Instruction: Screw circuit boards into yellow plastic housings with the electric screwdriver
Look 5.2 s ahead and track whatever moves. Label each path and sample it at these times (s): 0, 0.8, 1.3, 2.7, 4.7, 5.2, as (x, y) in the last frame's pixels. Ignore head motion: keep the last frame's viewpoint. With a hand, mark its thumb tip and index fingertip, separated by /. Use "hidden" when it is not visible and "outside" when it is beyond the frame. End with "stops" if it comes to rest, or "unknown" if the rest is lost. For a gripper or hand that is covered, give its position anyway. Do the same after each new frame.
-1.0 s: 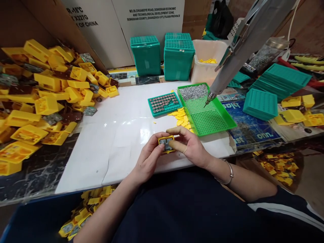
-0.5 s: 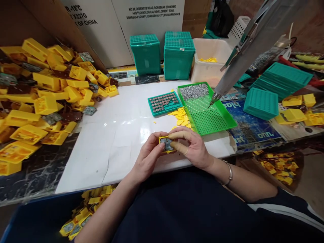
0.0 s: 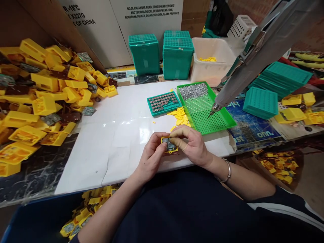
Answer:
gray electric screwdriver: (256, 59) (256, 59) (247, 42) (263, 66) (267, 44) (277, 25)
yellow plastic housing: (170, 144) (169, 143) (181, 141) (181, 141) (171, 140) (161, 142)
small circuit board: (170, 144) (169, 143) (181, 140) (181, 140) (171, 139) hidden
left hand: (167, 142)/(170, 136) (169, 140)/(166, 136) (180, 137)/(178, 133) (182, 138)/(179, 134) (171, 136)/(170, 133) (160, 136)/(165, 134)
right hand: (171, 139)/(171, 139) (174, 138)/(169, 138) (228, 67)/(229, 55) (233, 88)/(206, 99) (249, 75)/(247, 52) (175, 100)/(176, 103)

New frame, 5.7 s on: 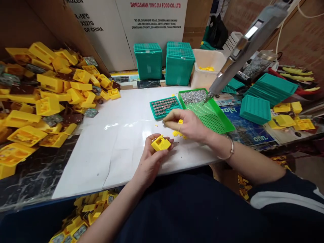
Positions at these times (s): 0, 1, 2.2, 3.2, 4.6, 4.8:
yellow plastic housing: (161, 144) (162, 146) hidden (159, 144) (165, 144) (168, 144)
left hand: (168, 149)/(161, 136) (163, 140)/(164, 137) unknown
right hand: (165, 124)/(164, 123) (168, 114)/(166, 116) (164, 133)/(164, 129) (175, 130)/(172, 131) (175, 140)/(170, 140) (172, 144)/(172, 140)

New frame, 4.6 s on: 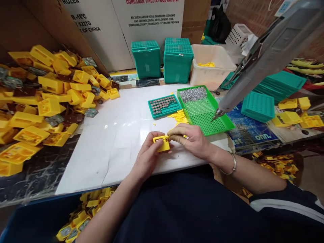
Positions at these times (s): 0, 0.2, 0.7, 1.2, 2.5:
gray electric screwdriver: (263, 66) (263, 66) (263, 66) (222, 44) (251, 67)
yellow plastic housing: (161, 143) (164, 142) (168, 145) (173, 146) (174, 144)
small yellow battery cover: (168, 137) (166, 139) (170, 141) (173, 140) (174, 139)
left hand: (164, 140)/(164, 136) (170, 145)/(168, 136) (171, 151)/(173, 143) (174, 137)/(177, 139) (183, 140)/(178, 139)
right hand: (171, 138)/(167, 139) (169, 142)/(169, 139) (167, 144)/(168, 140) (201, 79)/(212, 48) (227, 75)/(226, 77)

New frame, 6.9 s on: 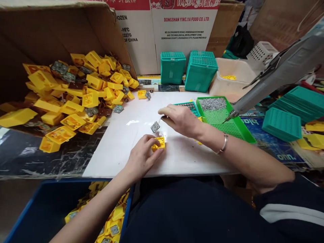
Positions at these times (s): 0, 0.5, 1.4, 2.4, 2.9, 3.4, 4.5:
yellow plastic housing: (158, 143) (176, 152) (181, 152) (176, 146) (176, 143) (176, 140) (178, 146)
small circuit board: (155, 127) (175, 136) (175, 136) (181, 138) (187, 147) (182, 155) (177, 148)
left hand: (161, 149)/(161, 148) (176, 159)/(174, 145) (189, 160)/(184, 146) (183, 147)/(178, 140) (184, 144)/(177, 138) (181, 139)/(175, 133) (176, 145)/(182, 137)
right hand: (164, 117)/(161, 117) (189, 153)/(188, 149) (185, 154)/(185, 154) (195, 147)/(189, 138) (194, 144)/(184, 144) (186, 159)/(180, 149) (183, 148)/(177, 144)

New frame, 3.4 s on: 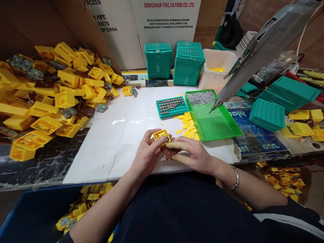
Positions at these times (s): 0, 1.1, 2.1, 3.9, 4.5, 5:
gray electric screwdriver: (251, 59) (251, 59) (251, 59) (272, 80) (245, 80) (227, 80)
yellow plastic housing: (161, 138) (164, 144) (169, 144) (183, 143) stops
small circuit board: (169, 153) (165, 146) (169, 144) (182, 143) stops
left hand: (166, 136)/(161, 131) (162, 144)/(168, 134) (168, 143)/(171, 136) (183, 143)/(185, 136) stops
right hand: (171, 157)/(165, 148) (169, 146)/(163, 142) (218, 104)/(249, 79) (236, 95)/(216, 104) unknown

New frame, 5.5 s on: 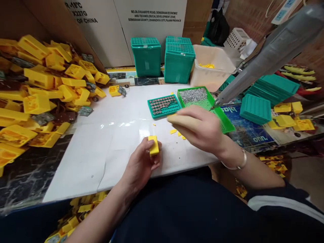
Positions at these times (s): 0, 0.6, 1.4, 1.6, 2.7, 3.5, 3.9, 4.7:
yellow plastic housing: (153, 145) (153, 147) (157, 143) (157, 145) (153, 142) (151, 149) (154, 146) (166, 143)
small yellow battery cover: hidden hidden hidden hidden hidden (172, 132) (167, 134) (169, 138)
left hand: (157, 141)/(157, 141) (156, 150)/(155, 139) (165, 149)/(159, 135) (157, 142)/(157, 137) (161, 147)/(156, 137) (152, 144)/(153, 140) (156, 142)/(156, 138) (169, 146)/(167, 137)
right hand: (179, 122)/(172, 119) (156, 112)/(155, 115) (159, 144)/(162, 141) (160, 125)/(159, 124) (157, 140)/(157, 141) (173, 132)/(175, 134) (170, 134)/(166, 136) (172, 142)/(167, 137)

